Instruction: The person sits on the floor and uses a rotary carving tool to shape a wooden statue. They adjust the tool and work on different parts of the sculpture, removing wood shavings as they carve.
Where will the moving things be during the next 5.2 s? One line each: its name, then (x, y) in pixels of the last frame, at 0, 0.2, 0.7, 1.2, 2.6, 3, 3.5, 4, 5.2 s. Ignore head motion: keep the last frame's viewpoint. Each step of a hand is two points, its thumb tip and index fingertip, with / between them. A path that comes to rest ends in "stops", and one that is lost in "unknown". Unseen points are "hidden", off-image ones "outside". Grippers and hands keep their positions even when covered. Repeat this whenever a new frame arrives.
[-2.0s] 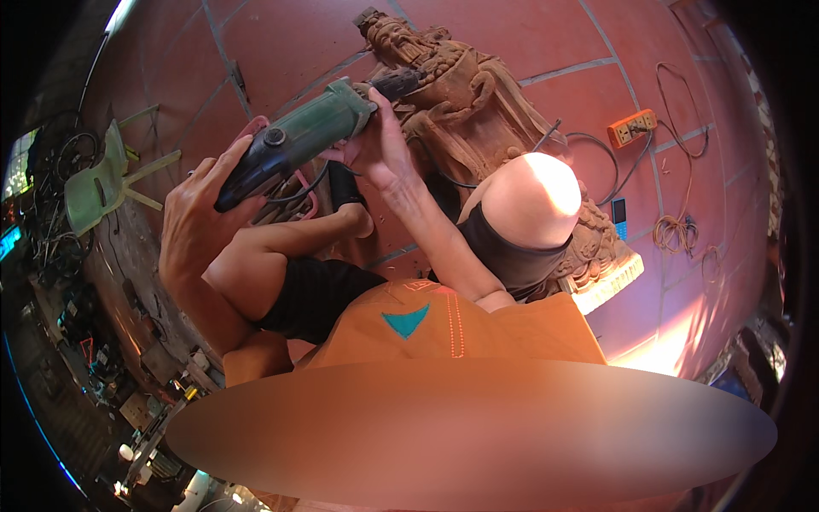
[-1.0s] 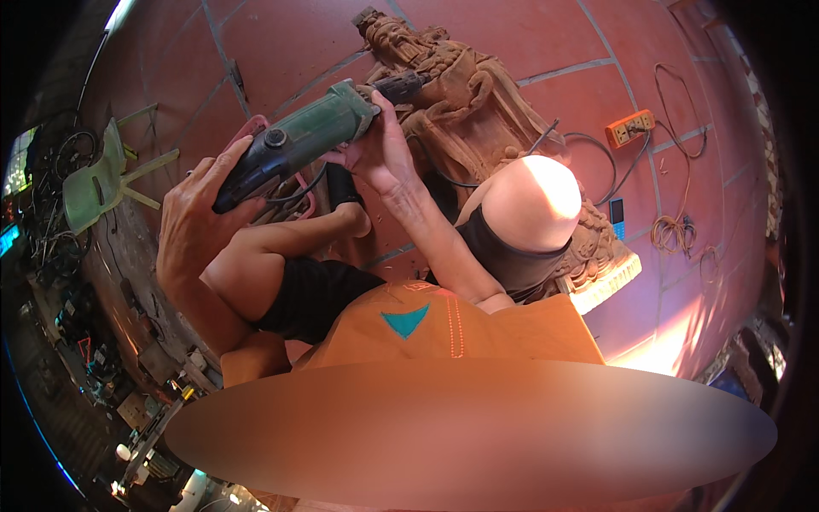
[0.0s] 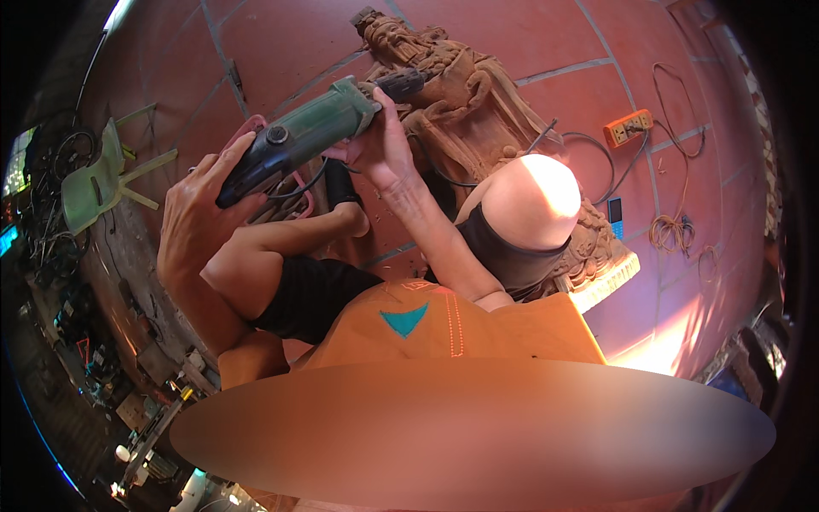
green and black rotary carving tool: (311, 128) (305, 132) (311, 123) (318, 121) (324, 118) (324, 119) (310, 133) (299, 143) (286, 90)
left hand: (256, 199)/(250, 131) (251, 203)/(246, 135) (254, 195)/(250, 125) (264, 194)/(257, 125) (265, 191)/(263, 118) (265, 193)/(261, 122) (253, 211)/(249, 137) (247, 220)/(237, 150) (223, 170)/(217, 101)
right hand: (380, 88)/(343, 85) (375, 91)/(342, 88) (377, 82)/(345, 80) (385, 82)/(349, 77) (396, 80)/(355, 77) (393, 81)/(356, 78) (378, 93)/(344, 91) (365, 99)/(331, 99) (350, 27)/(320, 39)

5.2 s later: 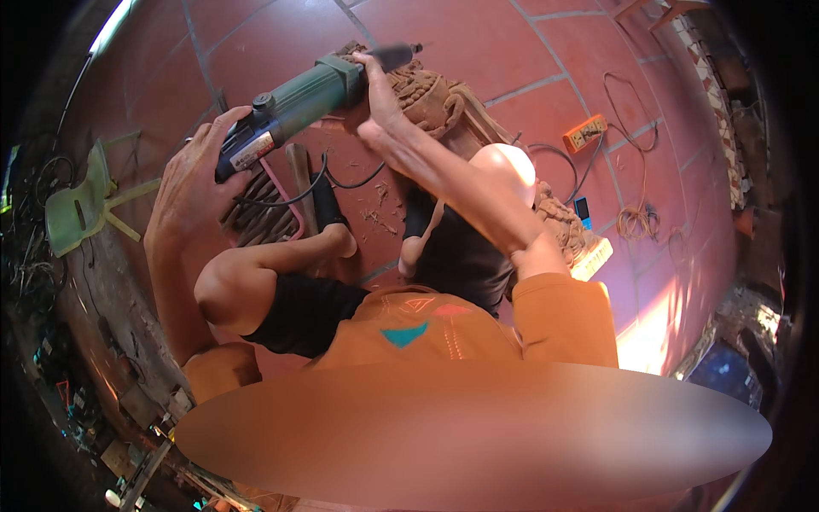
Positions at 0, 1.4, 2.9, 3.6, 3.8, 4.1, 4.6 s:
green and black rotary carving tool: (302, 102) (341, 83) (332, 103) stops
left hand: (240, 171)/(246, 103) (285, 116)/(310, 54) (270, 148)/(305, 73) (269, 143)/(301, 72) stops
right hand: (356, 53)/(327, 63) (400, 59)/(361, 65) (391, 70)/(352, 77) (389, 70)/(353, 74) stops

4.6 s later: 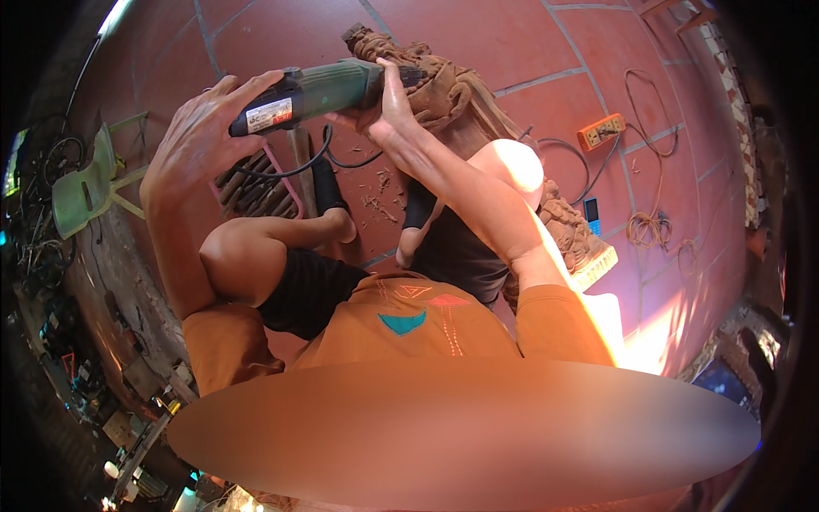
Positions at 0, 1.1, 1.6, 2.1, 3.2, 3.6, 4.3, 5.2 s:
green and black rotary carving tool: (319, 90) (317, 88) (310, 96) (322, 82) (311, 97) (319, 110) (332, 95) (342, 95)
left hand: (250, 138)/(280, 67) (250, 140)/(276, 67) (243, 151)/(267, 77) (254, 129)/(283, 61) (247, 151)/(269, 79) (255, 168)/(275, 97) (300, 187)/(286, 159) (287, 111)/(277, 101)
right hand: (382, 58)/(346, 63) (375, 57)/(341, 61) (373, 61)/(337, 67) (381, 53)/(346, 57) (372, 60)/(339, 67) (384, 66)/(350, 72) (407, 64)/(370, 63) (415, 62)/(373, 65)

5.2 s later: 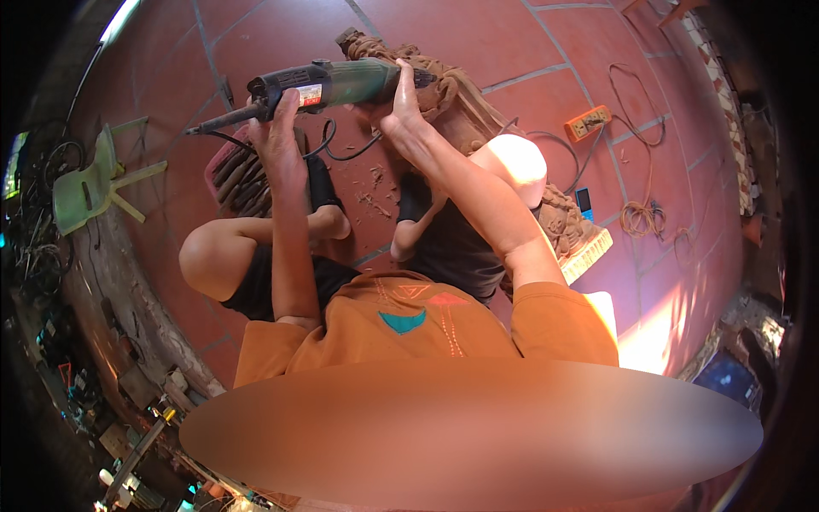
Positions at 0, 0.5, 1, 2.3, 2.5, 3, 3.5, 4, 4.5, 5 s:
green and black rotary carving tool: (337, 84) (340, 88) (332, 100) (329, 119) (331, 122) (337, 117) (344, 117) (337, 123) (327, 127) (308, 134)
left hand: (286, 95)/(277, 87) (303, 97)/(288, 89) (295, 114)/(279, 111) (291, 141)/(281, 133) (291, 141)/(281, 135) (304, 139)/(288, 130) (314, 140)/(294, 131) (303, 145)/(290, 139) (291, 149)/(279, 142) (268, 152)/(255, 143)
right hand: (404, 56)/(365, 60) (410, 59)/(368, 64) (399, 66)/(362, 70) (391, 80)/(357, 85) (393, 87)/(360, 91) (400, 83)/(367, 86) (406, 81)/(370, 85) (402, 88)/(366, 91) (396, 92)/(357, 98) (377, 96)/(340, 109)

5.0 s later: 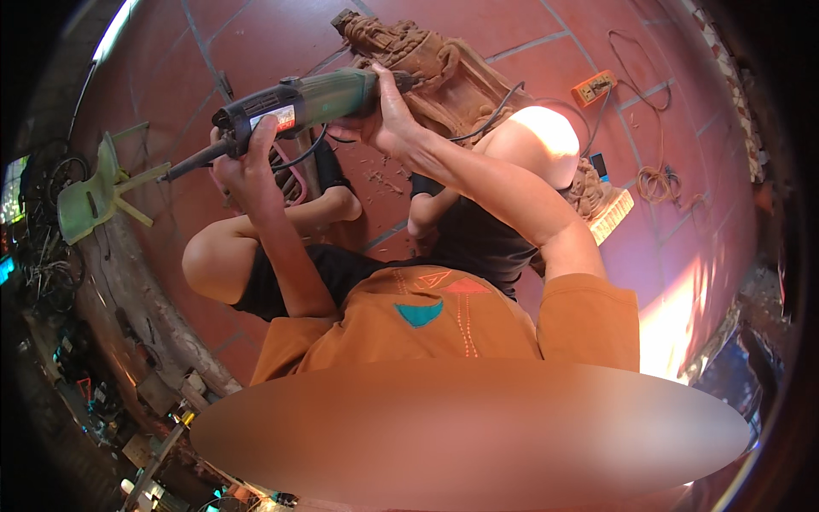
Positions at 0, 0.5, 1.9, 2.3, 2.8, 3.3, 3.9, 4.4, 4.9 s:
green and black rotary carving tool: (307, 102) (300, 105) (305, 103) (303, 108) (258, 135) (240, 155) (283, 119) stops
left hand: (265, 120)/(251, 113) (259, 125)/(245, 118) (266, 124)/(251, 117) (266, 128)/(247, 118) (218, 167)/(190, 158) (193, 191)/(176, 184) (232, 145)/(223, 142) stops
right hand: (376, 62)/(339, 80) (369, 65)/(332, 84) (378, 62)/(338, 82) (372, 69)/(334, 81) (327, 76)/(285, 98) (306, 91)/(273, 113) (351, 72)/(316, 83) stops

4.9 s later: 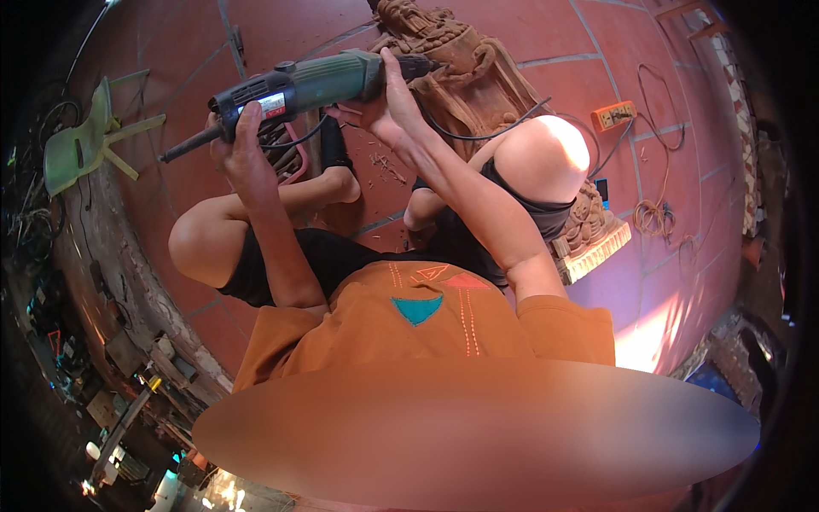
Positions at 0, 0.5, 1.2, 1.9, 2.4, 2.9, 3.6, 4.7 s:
green and black rotary carving tool: (303, 86) (298, 89) (293, 93) (293, 97) (304, 98) (300, 105) (320, 104) (332, 111)
left hand: (249, 106)/(239, 99) (244, 108)/(234, 102) (240, 112)/(232, 102) (243, 115)/(233, 107) (261, 114)/(244, 99) (248, 124)/(235, 107) (271, 119)/(254, 103) (281, 118)/(266, 96)
right hand: (387, 48)/(349, 57) (379, 52)/(340, 59) (374, 52)/(335, 61) (371, 57)/(334, 65) (380, 60)/(342, 64) (380, 68)/(339, 72) (397, 73)/(357, 74) (415, 87)/(375, 85)

